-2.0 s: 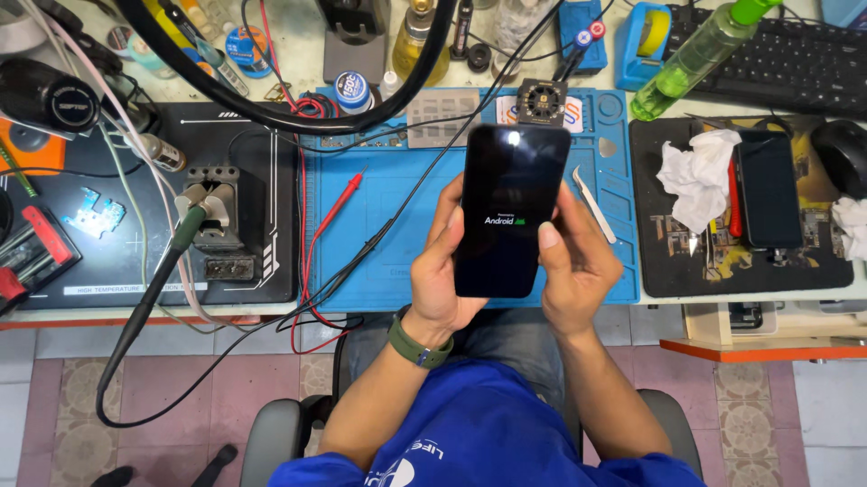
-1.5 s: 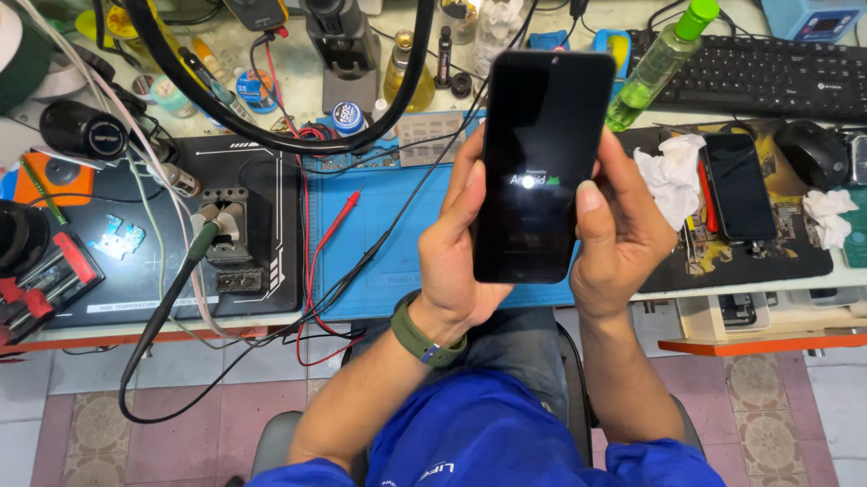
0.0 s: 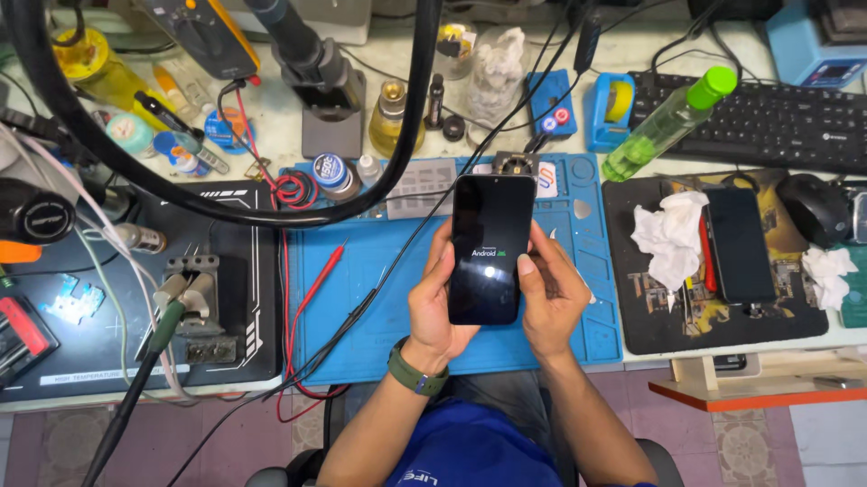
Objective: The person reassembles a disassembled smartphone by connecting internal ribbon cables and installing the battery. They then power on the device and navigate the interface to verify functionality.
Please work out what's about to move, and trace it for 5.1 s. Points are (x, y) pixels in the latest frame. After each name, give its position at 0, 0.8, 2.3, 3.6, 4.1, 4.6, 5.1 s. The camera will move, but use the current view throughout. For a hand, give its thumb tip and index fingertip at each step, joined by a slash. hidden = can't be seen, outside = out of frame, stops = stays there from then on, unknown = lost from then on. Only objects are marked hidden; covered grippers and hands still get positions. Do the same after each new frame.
black smartphone: (490, 249) (501, 243) (527, 245) (485, 284) (494, 296) (391, 351) outside
left hand: (444, 250)/(465, 216) (464, 234)/(484, 204) (480, 240)/(507, 201) (427, 287)/(460, 238) (438, 299)/(466, 248) (332, 385)/(352, 309) outside
right hand: (520, 262)/(531, 224) (533, 254)/(544, 220) (564, 255)/(595, 189) (535, 349)/(527, 324) (532, 294)/(559, 219) (490, 311)/(489, 274) (341, 442)/(329, 426)

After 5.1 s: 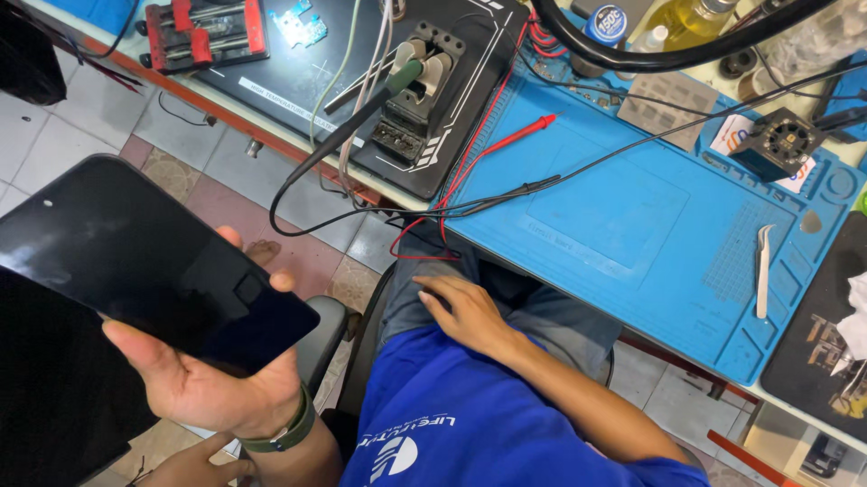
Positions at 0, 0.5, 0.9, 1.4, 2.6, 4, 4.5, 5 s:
black smartphone: (152, 264) (168, 270) (243, 243) (590, 140) (742, 142) outside (739, 210) (746, 207)
white charging cable: (359, 115) (359, 115) (358, 131) (419, 171) (488, 132) (452, 143) stops
left hand: (110, 333)/(140, 266) (123, 334)/(137, 279) (189, 295)/(206, 224) (523, 129)/(571, 82) (702, 115)/(733, 82) (794, 164)/(845, 137) (687, 180)/(730, 148) (693, 179)/(736, 150)
right hand: (421, 299)/(415, 281) (337, 240)/(361, 199) (339, 212)/(349, 207) (527, 330)/(516, 312) (643, 266)/(612, 280) (795, 345)/(791, 319) (725, 327)/(742, 309) (617, 324)/(651, 295)

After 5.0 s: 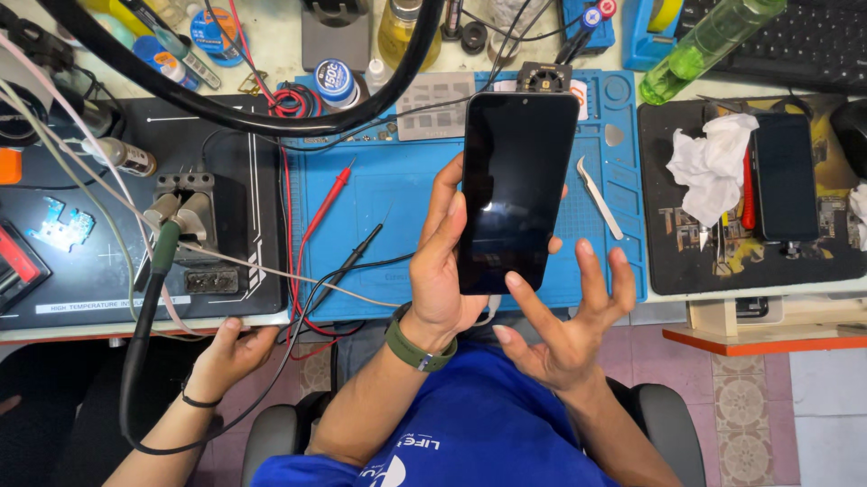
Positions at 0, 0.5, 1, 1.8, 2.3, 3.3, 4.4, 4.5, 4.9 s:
black smartphone: (515, 192) (502, 197) (488, 214) (494, 222) (494, 232) (485, 234) (484, 236) (484, 238) (499, 241)
left hand: (455, 198)/(484, 144) (446, 205)/(471, 152) (433, 220)/(463, 169) (439, 229)/(465, 179) (438, 246)/(458, 200) (426, 245)/(455, 197) (425, 246)/(451, 190) (426, 244)/(454, 196) (444, 242)/(472, 191)
right hand: (498, 326)/(513, 283) (479, 320)/(492, 277) (570, 258)/(577, 232) (474, 329)/(481, 289) (456, 327)/(471, 248) (554, 336)/(542, 295) (514, 320)/(522, 264) (508, 309)/(520, 257) (567, 278)/(578, 219)

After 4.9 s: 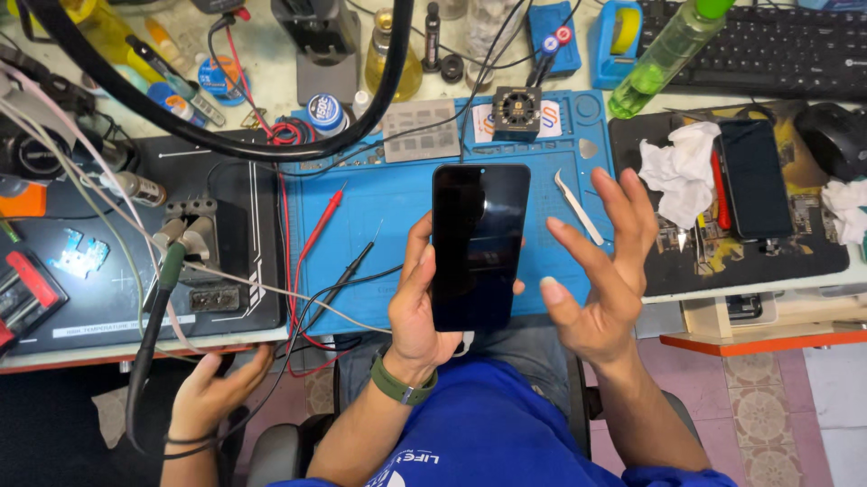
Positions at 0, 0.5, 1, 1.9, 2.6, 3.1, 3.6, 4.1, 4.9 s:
right hand: (541, 277)/(548, 223) (514, 308)/(498, 263) (490, 323)/(492, 280) (528, 323)/(524, 287) (529, 315)/(505, 258) (510, 281)/(520, 224) (462, 306)/(463, 261) (475, 308)/(476, 266) (509, 296)/(513, 246)

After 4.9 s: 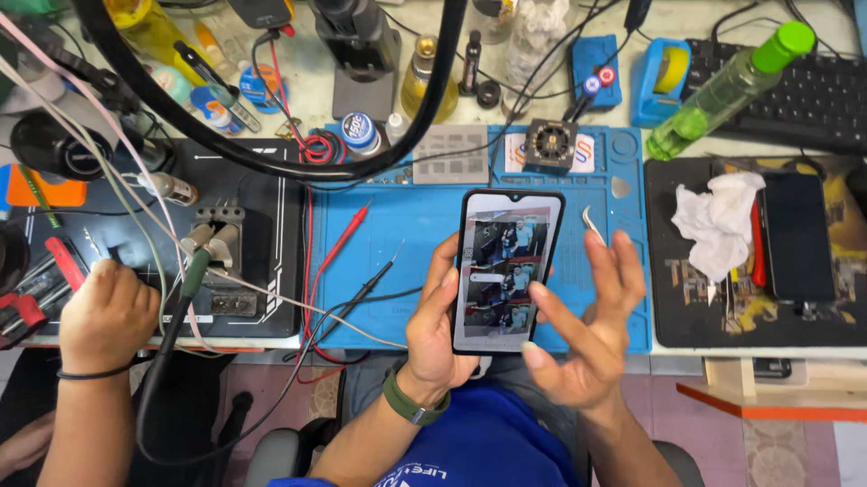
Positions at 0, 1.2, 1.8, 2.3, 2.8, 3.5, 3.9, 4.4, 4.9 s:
black smartphone: (505, 272) (476, 181) (494, 200) (567, 175) (511, 233) (503, 255) (523, 263) (518, 259) (512, 250)
left hand: (450, 271)/(480, 226) (388, 196)/(428, 121) (393, 211)/(442, 136) (453, 194)/(505, 108) (431, 244)/(473, 180) (428, 261)/(471, 202) (450, 271)/(485, 211) (441, 269)/(481, 211) (434, 263)/(472, 212)

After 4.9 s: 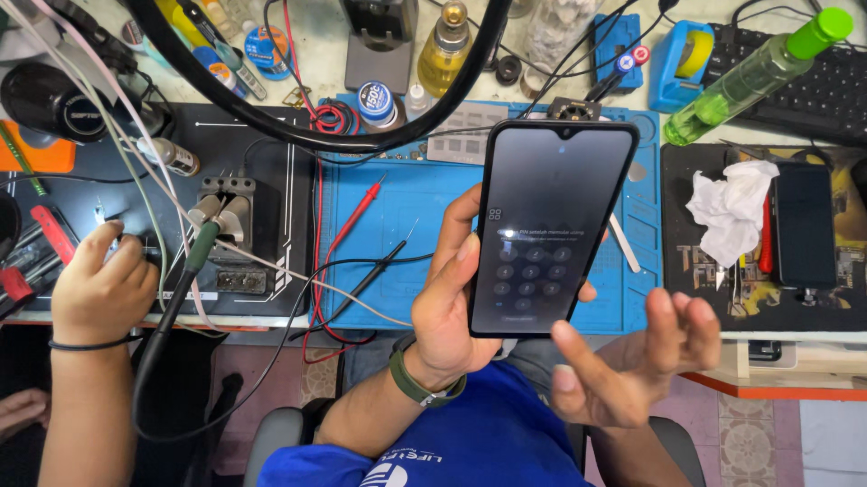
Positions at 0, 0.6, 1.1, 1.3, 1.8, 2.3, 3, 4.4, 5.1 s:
black smartphone: (549, 229) (545, 234) (542, 236) (540, 232) (545, 244) (548, 247) (546, 251) (539, 242) (532, 232)
left hand: (468, 240)/(506, 188) (463, 247)/(500, 186) (466, 246)/(495, 188) (460, 244)/(496, 189) (465, 257)/(497, 195) (473, 257)/(507, 197) (473, 262)/(503, 207) (459, 257)/(497, 203) (452, 248)/(486, 196)
right hand: (559, 368)/(554, 323) (541, 387)/(542, 346) (569, 355)/(577, 306) (574, 390)/(556, 343) (542, 402)/(537, 343) (580, 357)/(589, 281) (532, 360)/(525, 273) (720, 291)/(704, 222) (640, 360)/(606, 306)

